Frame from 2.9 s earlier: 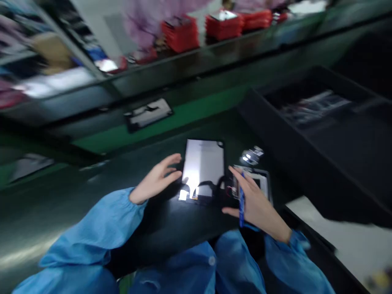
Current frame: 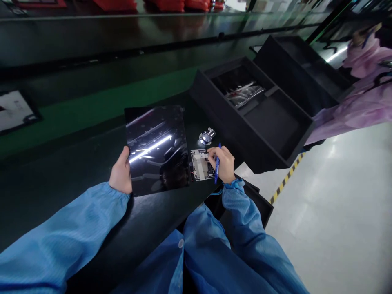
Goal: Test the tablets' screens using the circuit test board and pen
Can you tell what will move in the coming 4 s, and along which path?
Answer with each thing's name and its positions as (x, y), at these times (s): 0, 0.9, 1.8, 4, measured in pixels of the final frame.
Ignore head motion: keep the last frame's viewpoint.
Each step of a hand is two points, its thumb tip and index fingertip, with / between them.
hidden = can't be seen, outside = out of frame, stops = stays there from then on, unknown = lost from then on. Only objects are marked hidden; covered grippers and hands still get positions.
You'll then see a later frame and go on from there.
black tablet screen panel: (157, 149) (161, 154) (162, 151) (168, 169)
blue pen: (217, 164) (219, 164) (188, 169) (206, 173)
left hand: (131, 151)/(134, 145) (134, 150)/(151, 150) (134, 149)/(154, 147) (136, 170)/(151, 165)
right hand: (210, 155)/(211, 161) (213, 153)/(210, 156) (169, 165)/(194, 133) (186, 165)/(189, 167)

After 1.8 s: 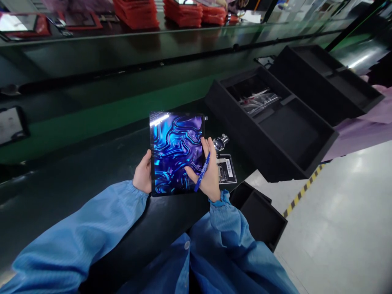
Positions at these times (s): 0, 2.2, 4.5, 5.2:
black tablet screen panel: (178, 154) (182, 171) (187, 171) (173, 164)
blue pen: (203, 171) (222, 177) (215, 136) (207, 156)
left hand: (152, 150)/(169, 149) (153, 170)/(166, 166) (158, 161)/(173, 157) (147, 167)/(160, 160)
right hand: (185, 166)/(209, 137) (202, 168)/(204, 169) (198, 123)/(193, 124) (181, 161)/(183, 132)

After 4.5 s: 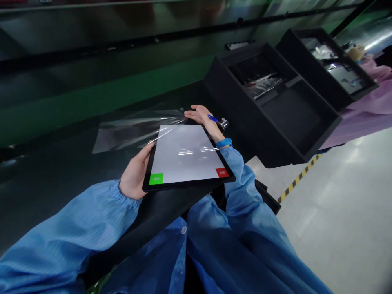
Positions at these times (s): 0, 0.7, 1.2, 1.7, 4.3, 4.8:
black tablet screen panel: (186, 155) (171, 149) (169, 152) (168, 155) (20, 92) hidden
blue pen: (215, 120) (206, 137) (192, 167) (226, 156) (244, 158) (242, 163)
left hand: (155, 145)/(171, 140) (144, 152)/(158, 145) unknown
right hand: (197, 105)/(192, 106) (178, 142)/(180, 111) (180, 159)/(173, 158) (220, 145)/(217, 146) (242, 145)/(240, 146) (244, 146)/(239, 153)

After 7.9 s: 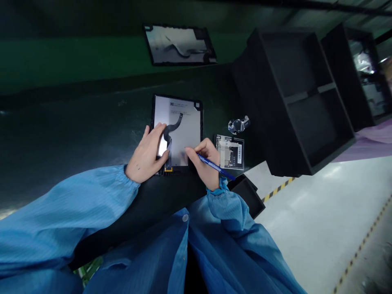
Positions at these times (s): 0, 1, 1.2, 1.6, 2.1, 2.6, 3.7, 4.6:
blue pen: (214, 166) (242, 161) (231, 162) (231, 166) (231, 168) (235, 164) (231, 163) (211, 164)
left hand: (169, 150)/(169, 124) (211, 147)/(213, 143) (209, 150)/(210, 146) (208, 153)/(209, 150) (212, 153)/(213, 153) (209, 154)/(208, 153) (208, 153)/(208, 153) (153, 155)/(147, 142)
right hand: (187, 146)/(195, 153) (227, 141)/(230, 140) (226, 146)/(223, 140) (226, 151)/(221, 146) (216, 150)/(220, 152) (224, 146)/(228, 149) (214, 154)/(219, 148) (195, 179)/(206, 134)

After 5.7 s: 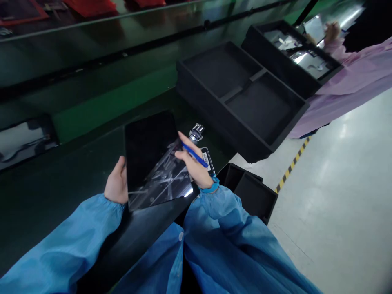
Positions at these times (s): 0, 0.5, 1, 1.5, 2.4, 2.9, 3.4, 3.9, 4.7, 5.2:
black tablet screen panel: (158, 161) (155, 163) (153, 165) (150, 166) (151, 160) (156, 161) (159, 163) (160, 164) (164, 170) (161, 174)
blue pen: (195, 156) (208, 162) (206, 164) (199, 169) (180, 169) (185, 137) (184, 147) (202, 161) (180, 134) (189, 127)
right hand: (176, 151)/(175, 129) (201, 152)/(199, 154) (198, 153)/(199, 158) (187, 157)/(188, 146) (164, 162)/(175, 134) (172, 121)/(177, 130) (166, 133)/(175, 142) (181, 155)/(184, 159) (160, 146)/(158, 111) (169, 111)/(163, 115)

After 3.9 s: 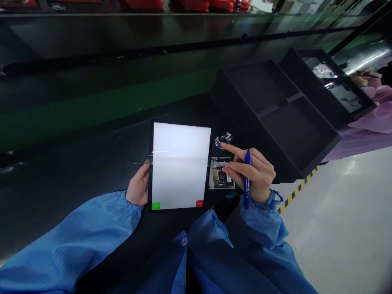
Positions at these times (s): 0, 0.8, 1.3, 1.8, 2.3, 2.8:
black tablet screen panel: (181, 166) (183, 174) (184, 178) (188, 175) (190, 179) (175, 171)
blue pen: (247, 178) (226, 145) (223, 136) (219, 135) (220, 137) (240, 141)
left hand: (151, 162)/(164, 157) (157, 164)/(173, 163) (160, 162)/(174, 161) unknown
right hand: (221, 166)/(225, 171) (207, 154)/(206, 116) (208, 118)/(197, 119) (202, 120)/(193, 124) (202, 121)/(195, 124) (226, 120)/(216, 125)

